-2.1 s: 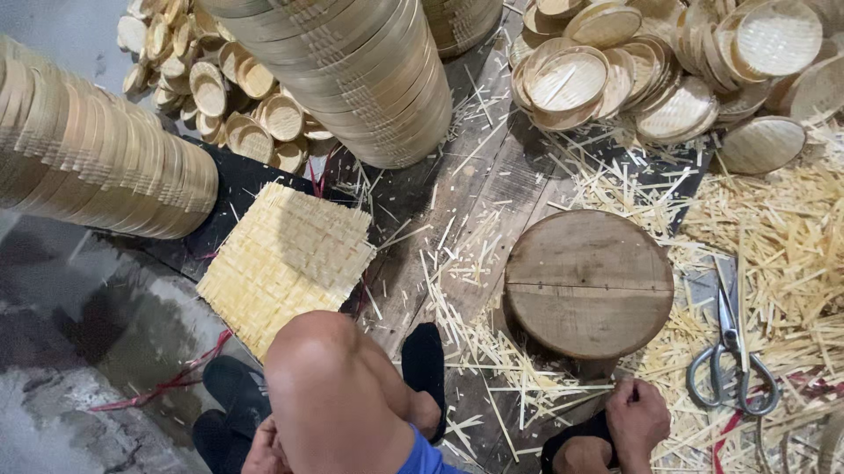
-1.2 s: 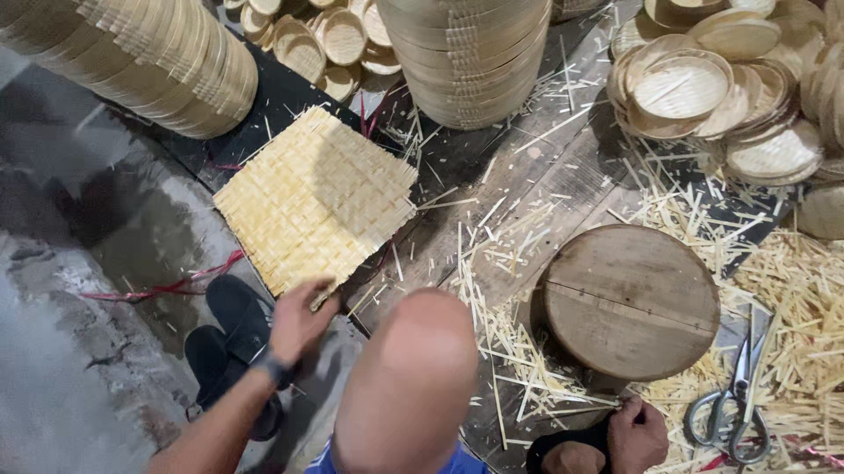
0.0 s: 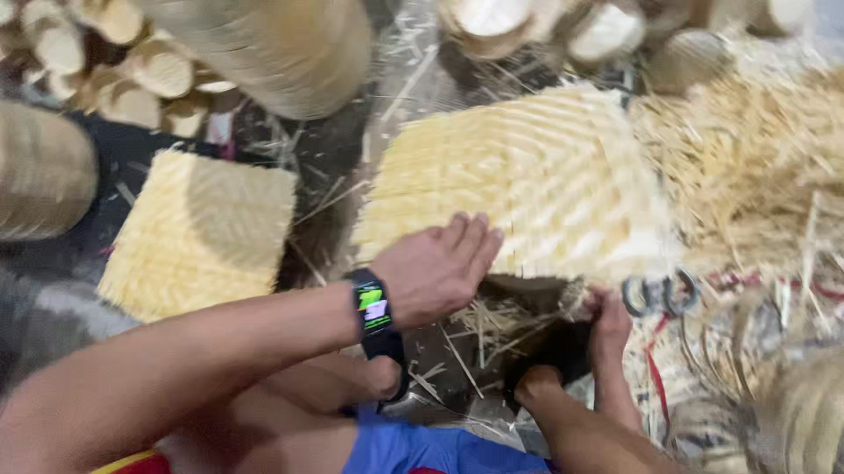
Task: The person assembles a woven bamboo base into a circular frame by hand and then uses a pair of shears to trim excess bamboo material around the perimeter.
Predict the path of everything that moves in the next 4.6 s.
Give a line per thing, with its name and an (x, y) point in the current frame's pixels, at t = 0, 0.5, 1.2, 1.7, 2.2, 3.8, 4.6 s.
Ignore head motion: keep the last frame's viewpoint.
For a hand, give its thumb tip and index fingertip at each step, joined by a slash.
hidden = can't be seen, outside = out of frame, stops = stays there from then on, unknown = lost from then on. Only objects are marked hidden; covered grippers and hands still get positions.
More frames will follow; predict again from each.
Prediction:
woven bamboo mat: (514, 191) (522, 239) (529, 229) (578, 233) (523, 232) stops
left hand: (456, 272)/(483, 226) (464, 231)/(439, 204) (462, 214)/(440, 214) (516, 265)/(517, 262) (456, 216)/(439, 214) (553, 223)/(520, 159) (513, 200)/(524, 220)
right hand: (606, 294)/(592, 294) (592, 291)/(596, 291) (517, 268)/(537, 232) (519, 274)/(537, 242) (511, 268)/(530, 232) outside (788, 287)/(733, 297)

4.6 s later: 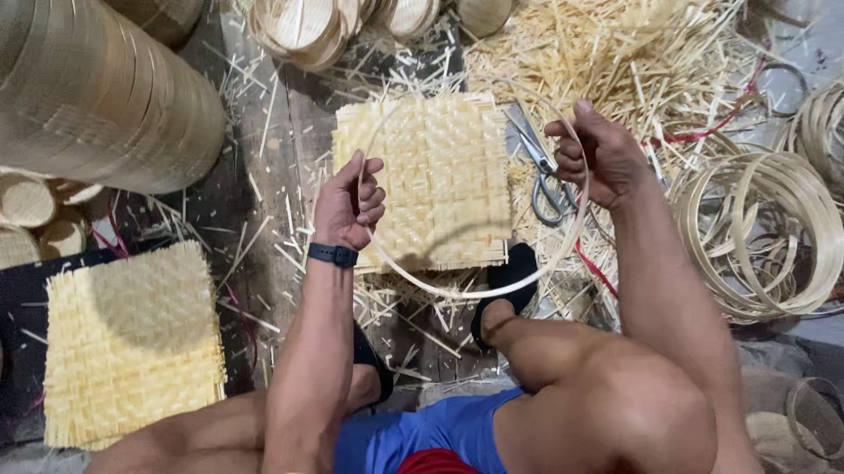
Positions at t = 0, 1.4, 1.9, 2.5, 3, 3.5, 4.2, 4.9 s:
woven bamboo mat: (422, 182) (422, 182) (422, 182) (422, 182) (422, 182) (422, 182) (414, 197) (409, 196)
bamboo hoop: (472, 188) (406, 173) (404, 171) (406, 176) (407, 178) (397, 164) (400, 157) (404, 172)
left hand: (356, 154)/(376, 167) (337, 200)/(334, 184) (340, 201)/(332, 188) (343, 203)/(336, 195) (341, 204)/(335, 194) (386, 121)/(377, 100) (388, 108)/(388, 119) (396, 104)/(382, 132)
right hand: (583, 105)/(558, 136) (482, 168)/(483, 157) (479, 167)/(481, 157) (480, 169)/(483, 159) (482, 170)/(486, 167) (377, 260)/(371, 216) (407, 104)/(407, 102) (452, 120)/(457, 149)

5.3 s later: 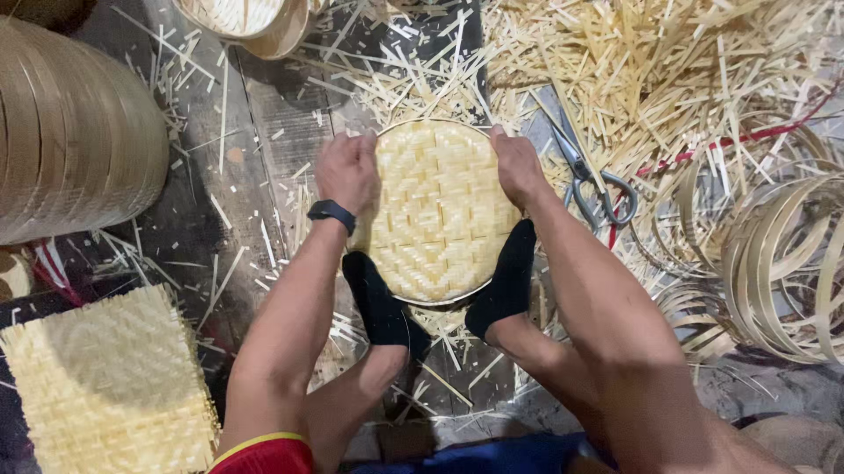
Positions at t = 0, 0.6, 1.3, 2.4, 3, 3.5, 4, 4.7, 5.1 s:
woven bamboo mat: (433, 211) (433, 208) (443, 216) (435, 225) (451, 237) (451, 239) (445, 216) (445, 219) (446, 226)
bamboo hoop: (433, 212) (432, 216) (443, 216) (435, 225) (451, 238) (451, 240) (444, 217) (445, 219) (446, 226)
round wooden mold: hidden hidden hidden (437, 225) (451, 239) (449, 240) (444, 217) (444, 219) (447, 224)
metal shears: (585, 172) (585, 172) (585, 172) (585, 172) (585, 172) (588, 172) (589, 236) (540, 196) (548, 199)
left hand: (373, 133)/(366, 150) (337, 171)/(339, 167) (331, 188)/(339, 203) (392, 218)/(342, 207) (422, 261)/(410, 220) (491, 220)/(430, 192) (493, 230)/(474, 181) (490, 236)/(477, 185) (480, 259)/(490, 205)
right hand: (496, 126)/(498, 163) (553, 136)/(556, 141) (586, 220)/(587, 225) (505, 216)/(528, 184) (471, 246)/(466, 201) (582, 215)/(612, 185) (578, 254)/(597, 254) (539, 214)/(567, 200) (550, 218)/(573, 203)

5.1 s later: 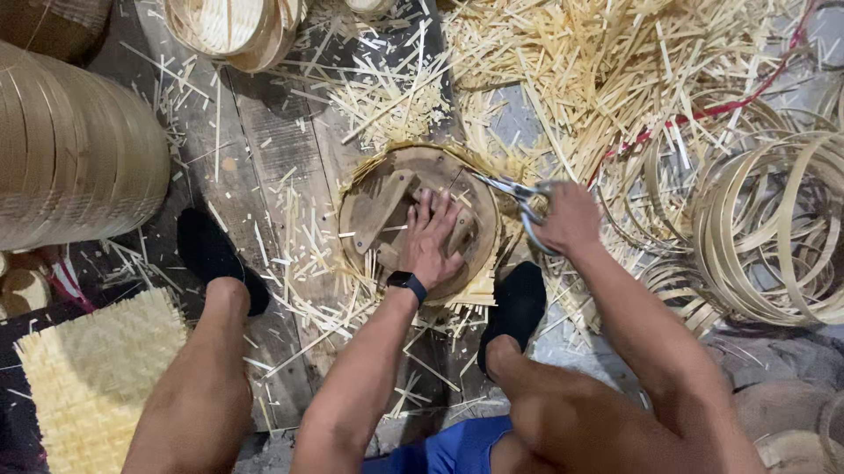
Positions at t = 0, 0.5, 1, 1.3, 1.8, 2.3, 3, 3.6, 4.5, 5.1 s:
woven bamboo mat: (419, 226) (422, 229) (415, 235) (417, 234) (419, 237) (416, 237) (406, 241) (411, 238) stops
bamboo hoop: (419, 226) (422, 229) (415, 235) (417, 234) (419, 237) (416, 237) (406, 241) (411, 238) stops
round wooden mold: (419, 225) (422, 227) (414, 235) (416, 234) (419, 237) (416, 237) (407, 240) (411, 238) stops
metal shears: (520, 194) (511, 186) (503, 190) (521, 191) (516, 193) (513, 190) (493, 188) (478, 184) (490, 199) (478, 181)
left hand: (456, 256)/(458, 203) (445, 273)/(468, 223) (469, 245)/(423, 212) (460, 267)/(431, 216) (447, 286)/(440, 226) (425, 299)/(439, 239) (460, 252)/(410, 203) (453, 273)/(436, 209) (473, 242)/(410, 214) (470, 247)/(419, 210)
right hand: (522, 211)/(545, 195) (517, 202)/(543, 179) (515, 206)/(539, 184) (538, 205)/(553, 201) (532, 210)/(548, 198) (525, 210)/(546, 195) (497, 211)/(531, 193) (488, 203)/(519, 188) (504, 218)/(533, 198) (493, 202)/(517, 184)

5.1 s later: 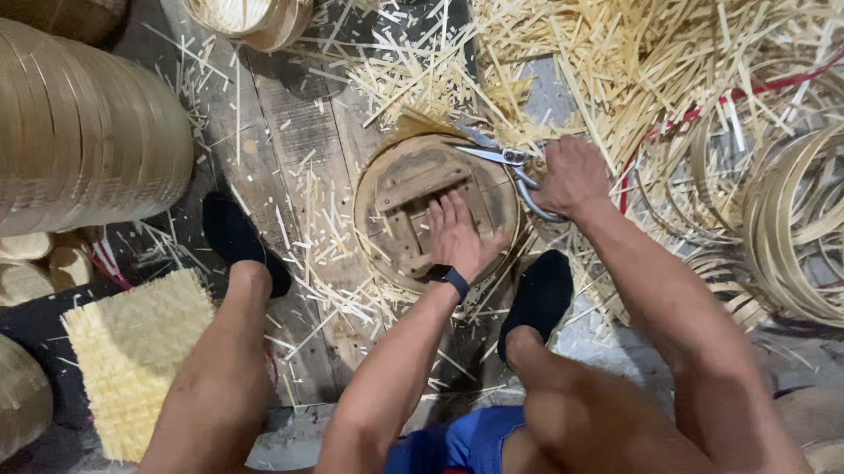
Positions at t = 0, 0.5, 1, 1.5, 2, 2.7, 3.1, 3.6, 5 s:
metal shears: (512, 158) (513, 156) (513, 156) (515, 162) (513, 156) (575, 161) (569, 168) stops
left hand: (500, 229)/(447, 189) (489, 263)/(455, 201) (472, 279)/(464, 216) (449, 292)/(467, 228) (429, 296)/(468, 238) (424, 235)/(414, 227) (452, 80)/(444, 71) (471, 150)/(456, 150) (369, 258)/(368, 260)
right hand: (527, 182)/(555, 162) (528, 180)/(558, 163) (530, 176)/(560, 162) (542, 185)/(567, 173) (528, 180)/(560, 159) (577, 196)/(614, 170) (507, 202)/(514, 194) (502, 206)/(508, 210) (506, 236)/(512, 239)

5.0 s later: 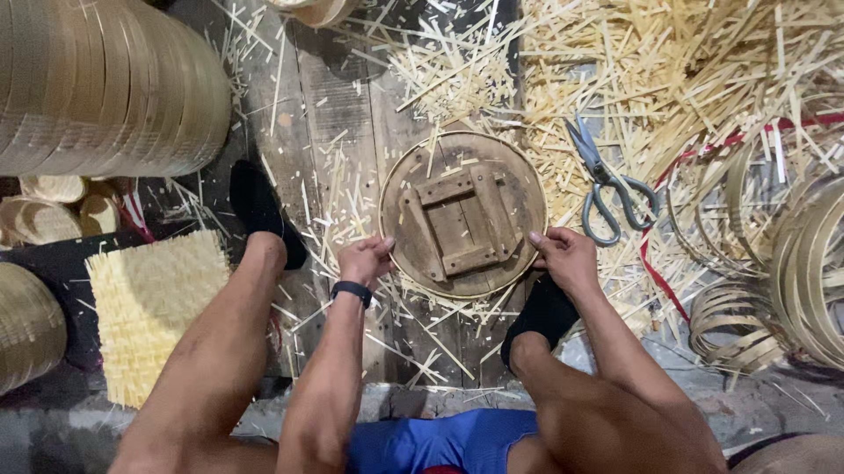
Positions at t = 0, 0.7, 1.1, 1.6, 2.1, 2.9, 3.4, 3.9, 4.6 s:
woven bamboo mat: (463, 215) (467, 189) (463, 183) (456, 136) (425, 159) (446, 162) hidden hidden hidden
bamboo hoop: (463, 215) (467, 189) (463, 183) (456, 136) (425, 159) (446, 162) hidden hidden hidden
round wooden mold: (463, 216) (467, 191) (464, 180) (546, 210) (527, 194) (478, 187) (444, 183) stops
left hand: (390, 240)/(389, 242) (442, 269)/(438, 272) (416, 236)/(407, 238) (388, 186)/(379, 161) (309, 126)/(320, 171) (496, 252)/(504, 217) unknown
right hand: (533, 236)/(538, 240) (534, 231)/(540, 235) (452, 213)/(474, 176) (627, 199)/(580, 173) (570, 218)/(523, 210) (546, 251)/(547, 261) (545, 238)/(545, 245) (548, 230)/(550, 237) (550, 215)/(551, 225)

